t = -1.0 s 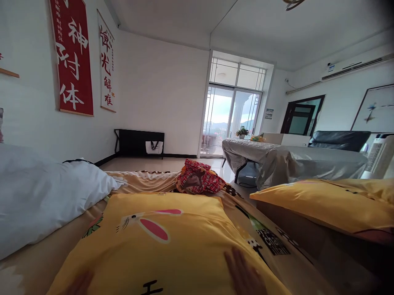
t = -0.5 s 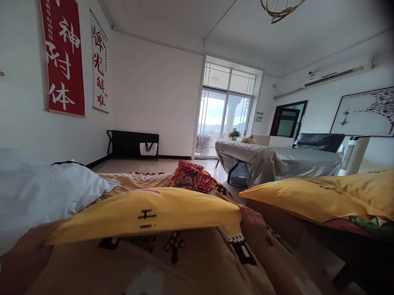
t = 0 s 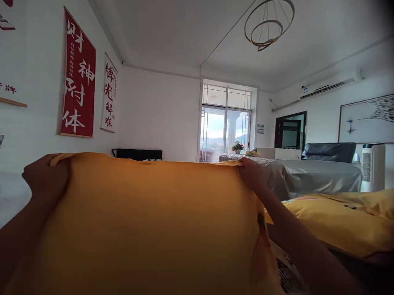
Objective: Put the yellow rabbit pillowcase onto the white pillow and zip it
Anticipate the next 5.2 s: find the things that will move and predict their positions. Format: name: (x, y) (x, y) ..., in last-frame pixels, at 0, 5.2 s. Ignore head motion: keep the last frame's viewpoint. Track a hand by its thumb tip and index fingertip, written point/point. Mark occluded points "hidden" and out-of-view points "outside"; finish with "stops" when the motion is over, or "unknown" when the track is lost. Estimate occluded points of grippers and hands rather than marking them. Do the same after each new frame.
pillow in yellow rabbit pillowcase: (151, 228) (164, 275)
left hand: (70, 157)/(64, 159) (165, 235)/(160, 237)
right hand: (240, 164)/(239, 164) (167, 229)/(169, 234)

